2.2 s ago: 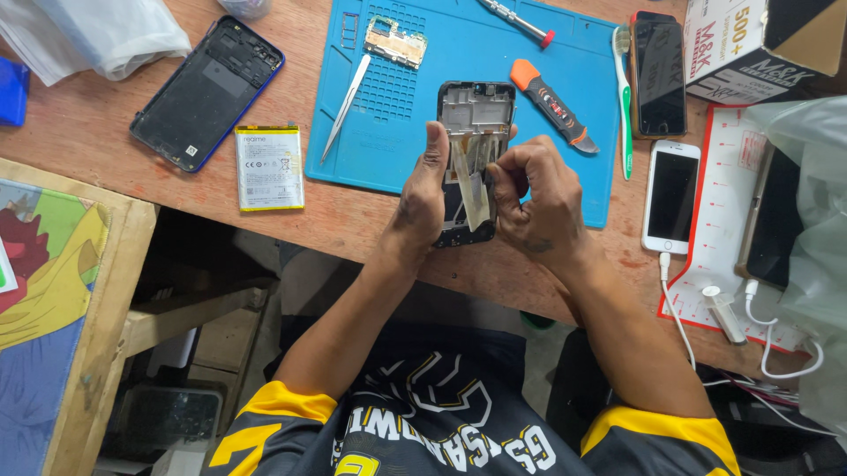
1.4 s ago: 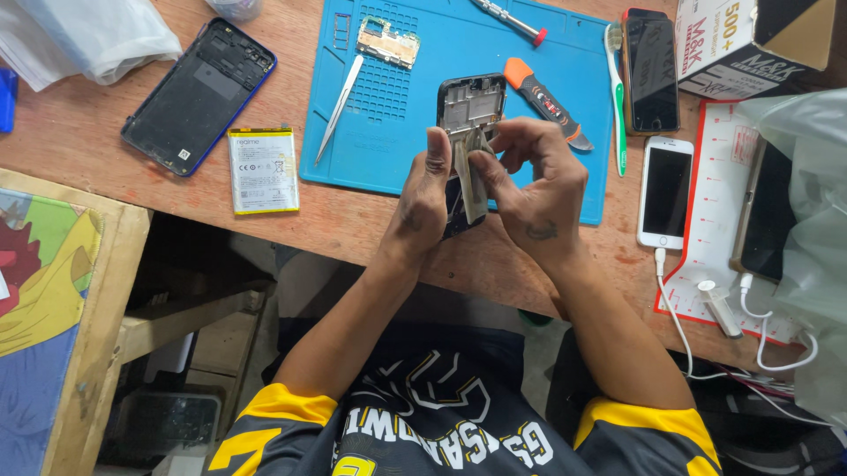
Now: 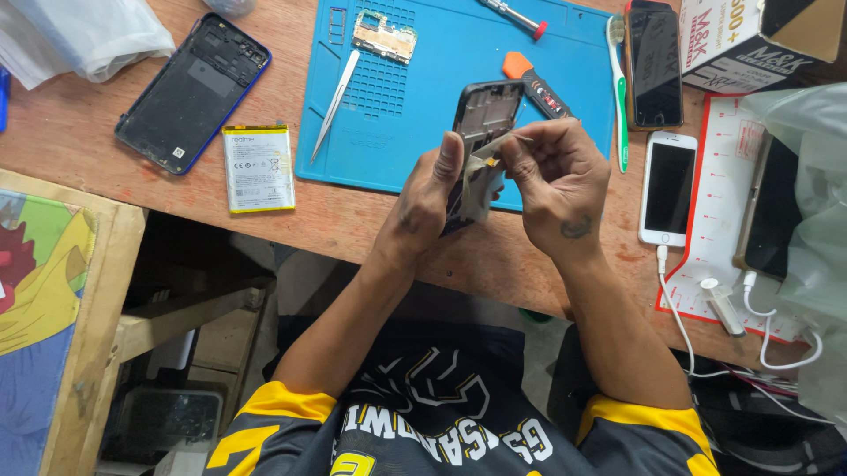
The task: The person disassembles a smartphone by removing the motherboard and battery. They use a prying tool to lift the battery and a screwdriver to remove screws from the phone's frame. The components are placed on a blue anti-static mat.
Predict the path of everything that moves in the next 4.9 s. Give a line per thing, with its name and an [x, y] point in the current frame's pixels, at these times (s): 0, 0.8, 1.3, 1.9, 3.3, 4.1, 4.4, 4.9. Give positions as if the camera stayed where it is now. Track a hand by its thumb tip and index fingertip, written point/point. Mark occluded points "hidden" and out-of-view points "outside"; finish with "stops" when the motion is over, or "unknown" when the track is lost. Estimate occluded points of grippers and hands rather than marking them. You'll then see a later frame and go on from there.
opened smartphone frame: [479, 152] [460, 152] [454, 147] [424, 128] [462, 160] [463, 160] [410, 121] [430, 118]
clear plastic battery film: [482, 182] [616, 151] [418, 166] [58, 125] stops
left hand: [446, 133]/[507, 164] [451, 134]/[490, 145] [456, 156]/[476, 132] [423, 132]/[451, 130] [415, 124]/[475, 130] [417, 124]/[487, 143] [365, 111]/[435, 102] [421, 117]/[427, 88]
right hand: [508, 146]/[518, 141] [626, 117]/[643, 100] [413, 145]/[419, 118] [76, 141]/[16, 40] [475, 194]/[485, 180] [486, 148]/[495, 121] [504, 144]/[522, 128] [536, 111]/[552, 84]

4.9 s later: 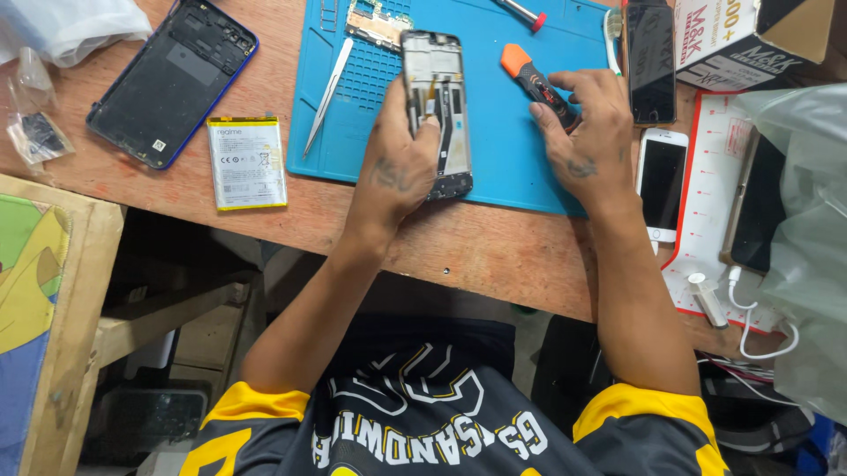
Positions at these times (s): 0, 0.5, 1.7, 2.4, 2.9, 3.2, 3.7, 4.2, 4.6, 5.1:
opened smartphone frame: [437, 115] [464, 123] [456, 105] stops
red-capped precision screwdriver: [519, 9] [519, 9] [536, 152] [525, 152] [506, 150] [509, 147] [512, 148] [517, 140] [515, 147] [510, 142]
left hand: [428, 114]/[433, 85] [468, 136]/[446, 79] [446, 182]/[434, 157] stops
right hand: [538, 109]/[555, 83] [540, 101]/[563, 70] [529, 146]/[578, 98] [503, 144]/[533, 99] [493, 155]/[508, 113] [492, 156]/[510, 119] [493, 155]/[518, 112] [505, 151]/[523, 105] [513, 148]/[527, 110] [506, 141]/[527, 104]

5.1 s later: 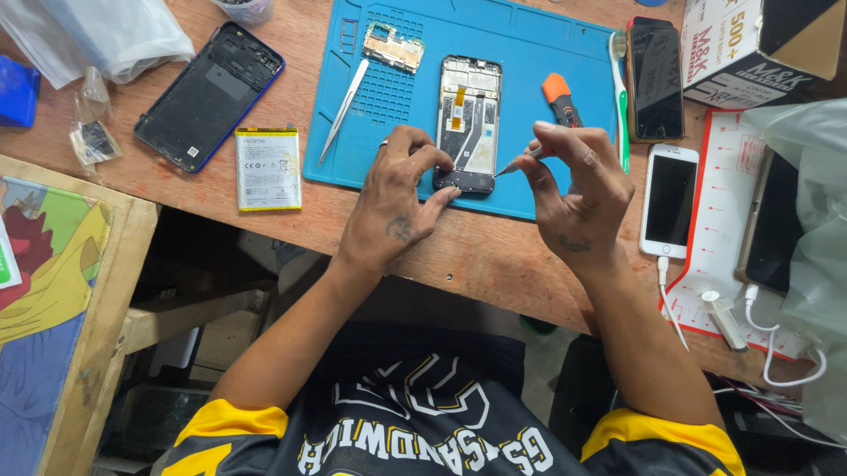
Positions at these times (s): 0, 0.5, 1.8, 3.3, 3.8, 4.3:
red-capped precision screwdriver: [527, 157] [531, 155] [524, 160] [552, 151] [558, 141] [541, 151]
left hand: [459, 198]/[449, 172] [460, 200]/[450, 171] [460, 199]/[452, 171] [494, 173]/[490, 171] unknown
right hand: [517, 156]/[535, 121] [508, 163]/[531, 128] [506, 170]/[524, 132] [544, 157]/[601, 112] [549, 148]/[608, 106] [530, 158]/[572, 111]

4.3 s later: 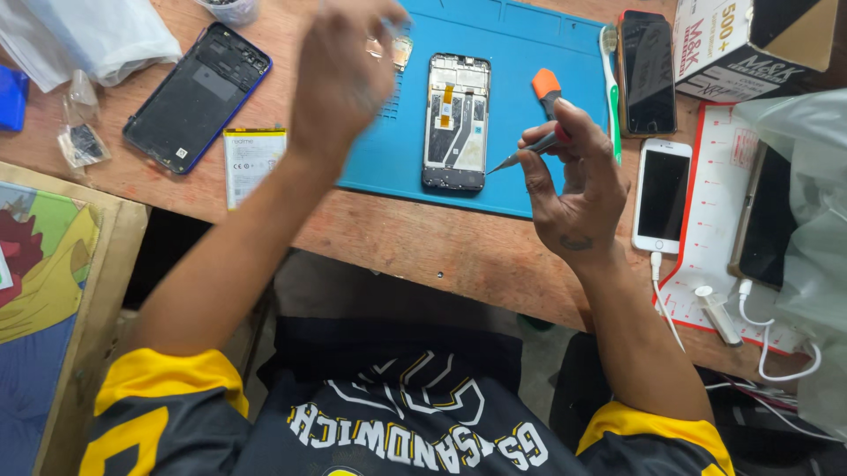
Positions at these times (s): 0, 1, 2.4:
red-capped precision screwdriver: [529, 149] [510, 163] [510, 170]
right hand: [519, 156]/[559, 108] [485, 176]/[508, 138] [495, 171]/[505, 144]

